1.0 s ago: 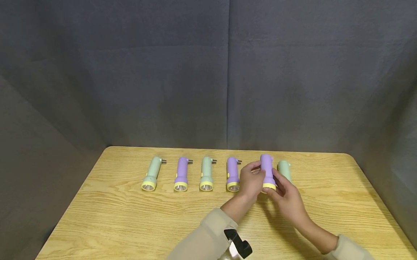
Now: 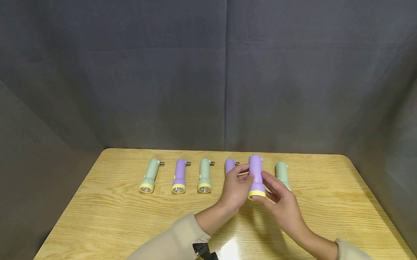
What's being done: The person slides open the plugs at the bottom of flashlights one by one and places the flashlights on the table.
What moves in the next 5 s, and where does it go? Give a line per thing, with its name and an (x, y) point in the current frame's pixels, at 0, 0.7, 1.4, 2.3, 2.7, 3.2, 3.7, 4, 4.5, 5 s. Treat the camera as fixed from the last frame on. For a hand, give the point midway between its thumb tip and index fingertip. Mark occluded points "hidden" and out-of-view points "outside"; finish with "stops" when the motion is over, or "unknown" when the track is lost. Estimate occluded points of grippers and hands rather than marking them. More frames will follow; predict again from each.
purple flashlight with yellow rim: (256, 178) (239, 175) (235, 177) (235, 184) (235, 184) (235, 185) stops
left hand: (251, 167) (235, 166) (231, 169) (231, 174) stops
right hand: (256, 181) (241, 179) (241, 173) (239, 173) (239, 174) (237, 175) (238, 179) (237, 180) stops

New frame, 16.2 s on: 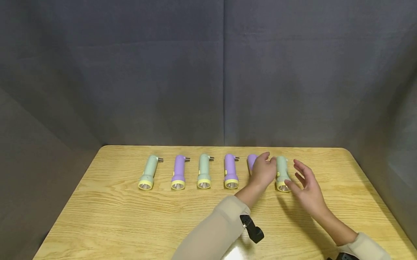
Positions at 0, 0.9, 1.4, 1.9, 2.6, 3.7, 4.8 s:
green flashlight with yellow rim: (282, 173) (284, 172) (285, 173) (285, 173) (292, 169) (282, 172) (247, 179)
right hand: (285, 167) (285, 175) (283, 176) (283, 176) (289, 173) (281, 176) (248, 184)

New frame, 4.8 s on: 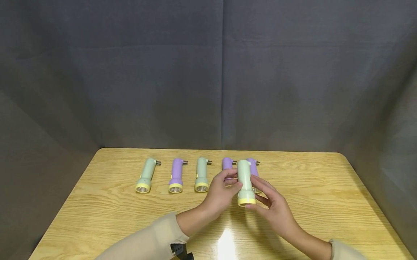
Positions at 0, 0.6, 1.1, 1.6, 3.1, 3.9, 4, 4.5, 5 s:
green flashlight with yellow rim: (245, 183) (233, 183) (232, 183) (230, 184) (231, 187) (230, 186) stops
left hand: (240, 174) (229, 174) (228, 174) (227, 177) (227, 177) (227, 172) (227, 171) (227, 170) (226, 176)
right hand: (246, 187) (235, 187) (237, 180) (235, 175) (233, 177) (232, 182) (232, 182) (231, 184) (230, 186)

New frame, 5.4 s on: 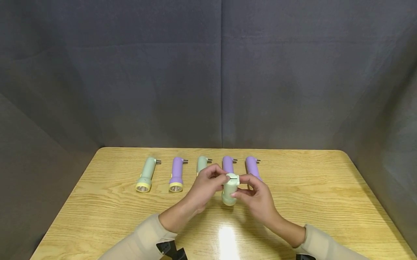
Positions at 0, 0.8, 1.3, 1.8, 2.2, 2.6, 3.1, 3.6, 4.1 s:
green flashlight with yellow rim: (230, 189) (230, 189) (230, 189) (231, 189) (231, 187) (232, 185) (234, 183) (235, 182) (232, 179)
left hand: (228, 175) (229, 175) (231, 175) (232, 174) (233, 171) (232, 171) (233, 173) (232, 170) (229, 164)
right hand: (232, 186) (231, 186) (231, 186) (232, 185) (233, 184) (234, 181) (236, 177) (237, 176) (238, 171)

